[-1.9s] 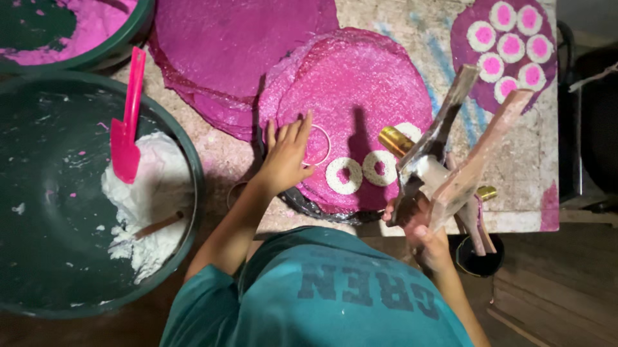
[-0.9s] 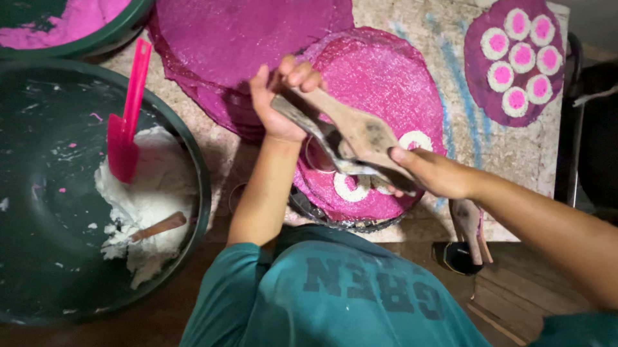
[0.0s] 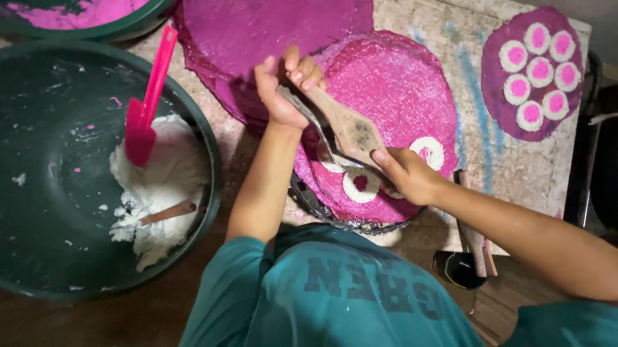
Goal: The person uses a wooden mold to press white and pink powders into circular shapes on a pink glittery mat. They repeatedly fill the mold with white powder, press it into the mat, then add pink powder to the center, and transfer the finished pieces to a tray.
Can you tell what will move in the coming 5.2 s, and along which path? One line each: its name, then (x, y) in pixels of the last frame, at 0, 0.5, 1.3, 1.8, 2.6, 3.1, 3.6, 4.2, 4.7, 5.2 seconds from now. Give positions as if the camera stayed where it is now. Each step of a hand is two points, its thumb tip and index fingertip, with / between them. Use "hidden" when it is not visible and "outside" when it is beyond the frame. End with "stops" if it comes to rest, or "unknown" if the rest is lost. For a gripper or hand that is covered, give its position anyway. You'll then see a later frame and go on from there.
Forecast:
wooden dough press with brass nozzle: (351, 138) (447, 146) (417, 133) (355, 100) (350, 98) (489, 120) (507, 187) outside (260, 341) outside
thin white guide ring: (334, 154) (331, 151) (340, 113) (340, 113) (340, 113) (340, 109) (376, 131) stops
left hand: (270, 59)/(287, 72) (328, 174)/(336, 116) (361, 88)/(364, 53) (258, 25)/(286, 49) (267, 27)/(285, 50) (354, 128)/(332, 75) (382, 159)/(383, 98) outside (239, 338)/(246, 311) (42, 281)/(28, 273)
right hand: (376, 151)/(379, 177) (483, 181)/(437, 180) (447, 160)/(410, 179) (382, 112)/(383, 139) (376, 107)/(376, 120) (519, 154)/(470, 167) (510, 228)/(464, 215) outside/(492, 332) outside (135, 205)/(86, 197)

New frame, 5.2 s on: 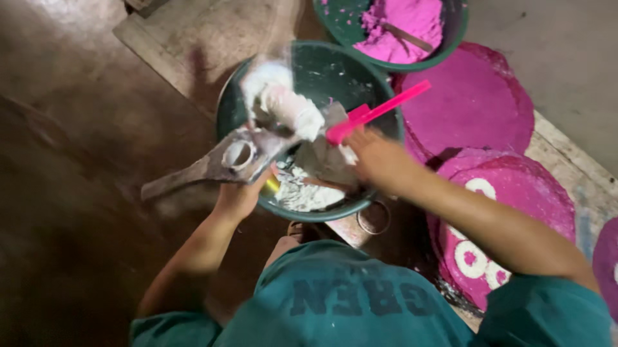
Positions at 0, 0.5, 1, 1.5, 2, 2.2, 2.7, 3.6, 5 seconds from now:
wooden dough press with brass nozzle: (251, 145) (248, 124) (256, 126) (304, 140) (306, 141) (311, 146) (276, 115) (307, 132) outside
flat wooden scoop stick: (326, 183) (326, 185) (325, 187) (376, 136) (357, 152) (343, 160) (317, 149) (348, 183) (348, 183)
left hand: (279, 168)/(278, 157) (268, 126)/(253, 109) (273, 128)/(250, 103) (307, 160)/(302, 111) (305, 158)/(305, 124) (315, 164)/(317, 126) (296, 124)/(278, 97) (311, 164)/(314, 155) (476, 249)/(493, 246)
right hand: (355, 167)/(340, 141) (345, 149)/(341, 146) (336, 192)/(327, 189) (396, 144)/(379, 130) (403, 168)/(383, 149) (361, 171)/(356, 159) (337, 178)/(323, 142) (359, 179)/(353, 151) outside/(587, 346)

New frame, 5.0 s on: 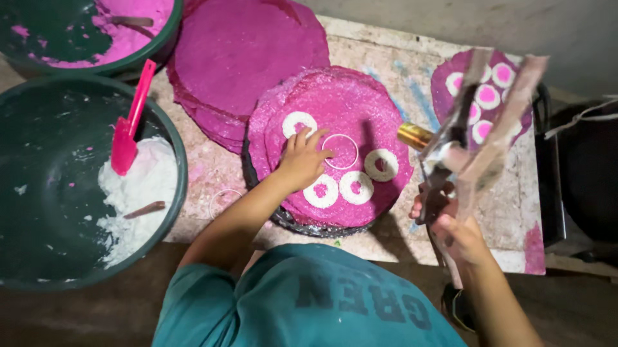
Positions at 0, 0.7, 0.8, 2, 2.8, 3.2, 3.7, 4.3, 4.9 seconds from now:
wooden dough press with brass nozzle: (459, 159) (378, 151) (379, 144) (346, 130) (459, 165) (470, 177) (431, 153) (436, 173) (323, 126)
thin white guide ring: (339, 151) (339, 140) (339, 140) (339, 140) (341, 143) (340, 105) (340, 105) (303, 148) (301, 145)
left hand: (323, 167)/(334, 154) (308, 77)/(339, 77) (313, 72)/(332, 74) (289, 73)/(299, 80) (344, 165)/(335, 112) (282, 90)/(287, 79) (277, 186)/(250, 165) (288, 143)/(285, 132) (260, 74)/(274, 85)
right hand: (443, 219)/(425, 185) (412, 160)/(394, 193) (413, 148)/(400, 185) (370, 140)/(375, 166) (486, 197)/(442, 180) (486, 219)/(442, 198) (453, 188)/(410, 177) (452, 212)/(411, 201) (353, 132)/(359, 163)

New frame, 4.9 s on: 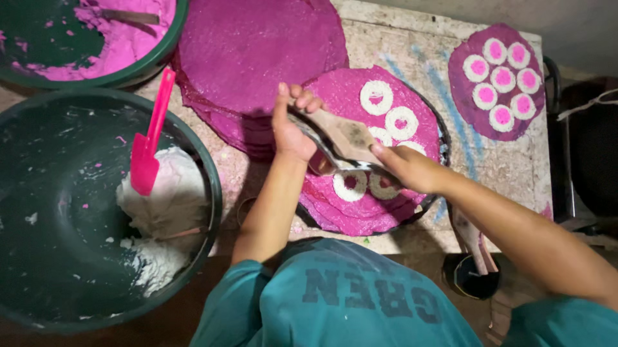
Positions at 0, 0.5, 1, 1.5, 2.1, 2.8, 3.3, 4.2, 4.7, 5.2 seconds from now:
wooden dough press with brass nozzle: (346, 142) (343, 142) (330, 147) (440, 161) (460, 188) outside outside outside outside (58, 265)
thin white guide ring: (323, 159) (323, 159) (323, 159) (321, 163) (340, 139) (300, 137) stops
flat wooden scoop stick: (179, 234) (179, 234) (179, 234) (179, 234) (179, 234) (179, 234) hidden hidden (113, 249) (62, 264)
left hand: (279, 89)/(293, 100) (282, 97)/(290, 111) (275, 94)/(280, 109) (324, 190)/(321, 136) (341, 164)/(332, 97) outside/(268, 344) outside outside outside (80, 269)/(53, 245)
right hand: (377, 147)/(380, 176) (366, 152)/(375, 161) (353, 154)/(358, 168) (466, 192)/(431, 199) (470, 226)/(438, 212) outside (14, 250)/outside (149, 237)/(154, 232) (110, 252)/(109, 246) (67, 288)/(58, 282)

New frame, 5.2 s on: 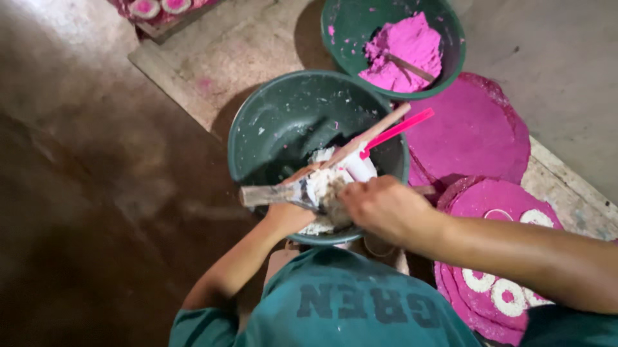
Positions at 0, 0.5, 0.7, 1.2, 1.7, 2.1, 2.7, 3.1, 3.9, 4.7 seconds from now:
wooden dough press with brass nozzle: (314, 181) (310, 176) (279, 158) (296, 165) (287, 150) (279, 134) (265, 112) (388, 189) (523, 332) (595, 339)
stack of pink glittery mats on a black tray: (507, 260) (507, 260) (507, 260) (507, 260) (507, 260) (507, 260) (507, 260) (507, 260) (507, 260) (482, 262)
flat wooden scoop stick: (372, 191) (358, 191) (392, 165) (374, 179) (362, 166) (319, 175) (320, 189) (326, 195) (337, 207) (337, 207)
left hand: (321, 195)/(324, 168) (314, 194)/(318, 153) (296, 173)/(292, 144) (307, 183)/(305, 153) (296, 160)/(285, 135) (294, 136)/(279, 105) (283, 124)/(247, 94) (366, 221)/(367, 225) outside (438, 224)/(434, 200)
right hand: (358, 207)/(356, 199) (353, 203)/(348, 192) (419, 186)/(407, 171) (395, 199)/(386, 185) (389, 189)/(378, 174) (332, 191)/(323, 164) (337, 201)/(325, 182) (459, 192)/(466, 147) outside/(596, 322) outside/(557, 345)

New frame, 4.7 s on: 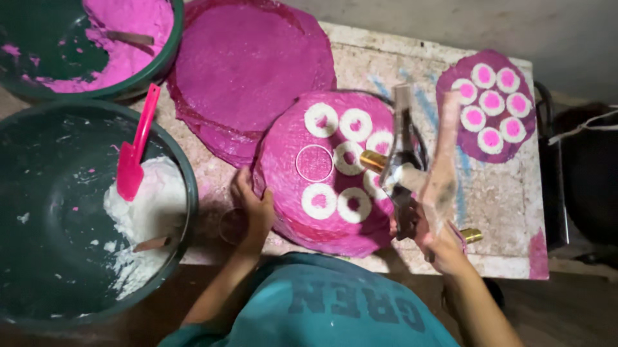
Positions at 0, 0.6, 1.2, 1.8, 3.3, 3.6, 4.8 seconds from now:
wooden dough press with brass nozzle: (420, 181) (360, 175) (334, 159) (339, 148) (423, 183) (326, 169) (286, 146)
thin white guide ring: (314, 163) (314, 163) (314, 163) (314, 163) (287, 164) stops
stack of pink glittery mats on a black tray: (333, 173) (340, 158) stops
left hand: (269, 178)/(250, 160) (288, 117)/(310, 97) (260, 109)/(277, 107) (279, 87)/(288, 94) (289, 189)/(281, 136) (241, 99)/(280, 102) (206, 98)/(226, 114)
right hand: (429, 232)/(408, 202) (405, 183)/(381, 202) (366, 166)/(362, 192) (363, 163)/(362, 176) (447, 218)/(398, 211) (360, 168)/(352, 199) (311, 153)/(319, 169)

